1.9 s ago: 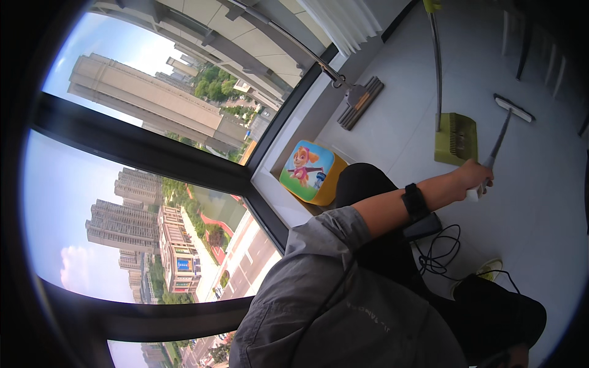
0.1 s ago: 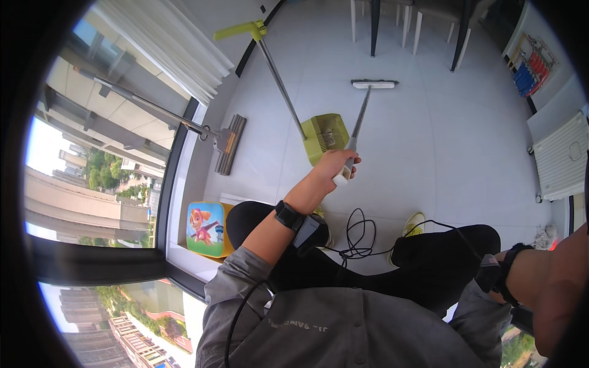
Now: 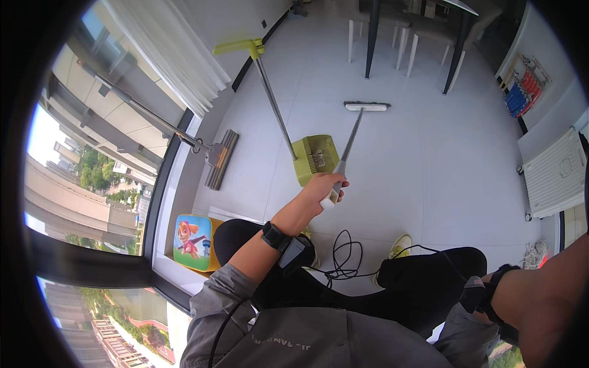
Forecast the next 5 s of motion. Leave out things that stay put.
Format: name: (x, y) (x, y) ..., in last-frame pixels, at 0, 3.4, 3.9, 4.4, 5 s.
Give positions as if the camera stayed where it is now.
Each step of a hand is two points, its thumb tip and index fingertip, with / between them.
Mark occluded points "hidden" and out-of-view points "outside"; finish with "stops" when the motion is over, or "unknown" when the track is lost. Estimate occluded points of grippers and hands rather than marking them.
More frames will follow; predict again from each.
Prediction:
grey long-handled broom with white head: (351, 142) (358, 146) (359, 147) (367, 144) (395, 151)
left hand: (343, 178)/(344, 180) (359, 192)/(361, 196) (360, 194)/(361, 198) (359, 186)/(364, 190) (364, 175)/(361, 170)

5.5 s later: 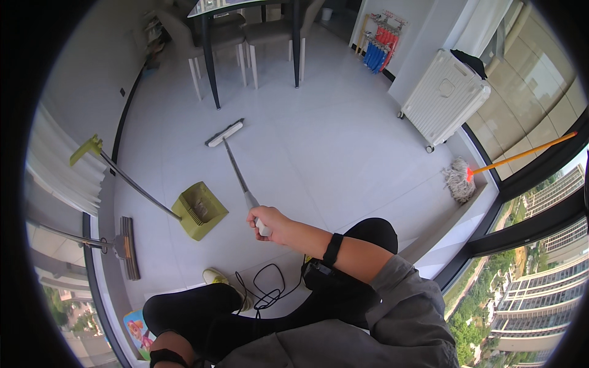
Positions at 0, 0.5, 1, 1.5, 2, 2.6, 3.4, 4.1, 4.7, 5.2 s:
grey long-handled broom with white head: (237, 172) (250, 150) (249, 116) (234, 148) (216, 171) (189, 153) (231, 154) (294, 121) (318, 127) (305, 123)
right hand: (248, 218)/(253, 219) (262, 186)/(264, 191) (259, 144)/(261, 147) (249, 197)/(251, 199) (249, 228)/(252, 232) (213, 175)/(215, 176) (275, 188)/(275, 191) (342, 163)/(345, 158) (339, 158)/(338, 159) (317, 155)/(318, 154)

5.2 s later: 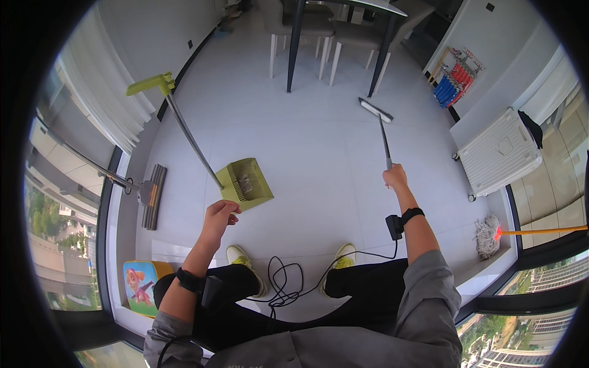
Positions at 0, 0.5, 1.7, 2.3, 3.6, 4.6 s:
grey long-handled broom with white head: (385, 142) (316, 169) (345, 172) (334, 179) (329, 207) (353, 202)
right hand: (386, 175)/(387, 175) (341, 234)/(345, 216) (441, 206)/(448, 186) (365, 170)/(371, 180) (403, 204)/(408, 217) (422, 201)/(427, 213)

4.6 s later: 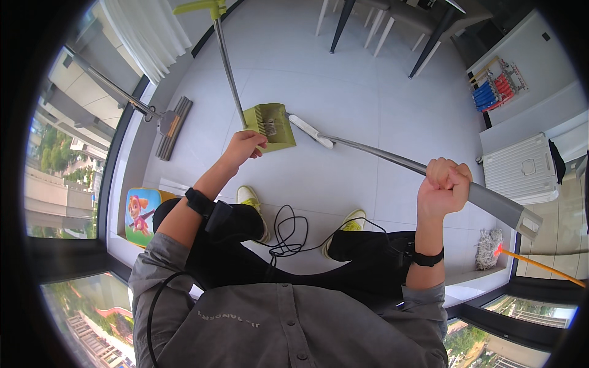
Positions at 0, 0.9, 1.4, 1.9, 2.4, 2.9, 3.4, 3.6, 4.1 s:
grey long-handled broom with white head: (388, 156) (401, 152) (392, 163) (399, 142) (383, 155) (347, 174) (351, 167) (359, 166) (344, 167)
right hand: (454, 173)/(455, 187) (472, 178)/(471, 191) (432, 177)/(438, 190) (480, 168)/(472, 183) (397, 195)/(409, 195) (364, 229)/(381, 230) (389, 212)/(400, 213) (400, 213)/(413, 213) (370, 220)/(383, 220)

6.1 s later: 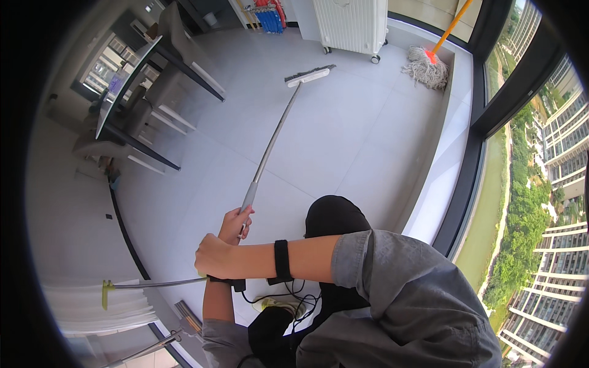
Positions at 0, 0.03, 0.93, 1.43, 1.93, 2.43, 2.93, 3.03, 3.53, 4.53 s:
grey long-handled broom with white head: (271, 144) (276, 143) (239, 215) (205, 227) (258, 148) (250, 190) (212, 255) (207, 260) (197, 208) (240, 213)
left hand: (251, 206)/(251, 214) (252, 204)/(253, 213) (185, 300)/(187, 304) (170, 318)/(170, 323) (235, 195)/(231, 201) (201, 265)/(195, 259) (166, 341)/(162, 339) (163, 346)/(159, 347) (170, 270)/(159, 277) (235, 280)/(244, 290)
right hand: (212, 264)/(215, 265) (212, 264)/(214, 264) (208, 269)/(211, 270) (212, 280)/(212, 280) (204, 286)/(203, 284) (204, 287)/(203, 283) (209, 297)/(208, 298) (212, 297)/(210, 297) (229, 295)/(226, 295) (247, 279)/(248, 277)

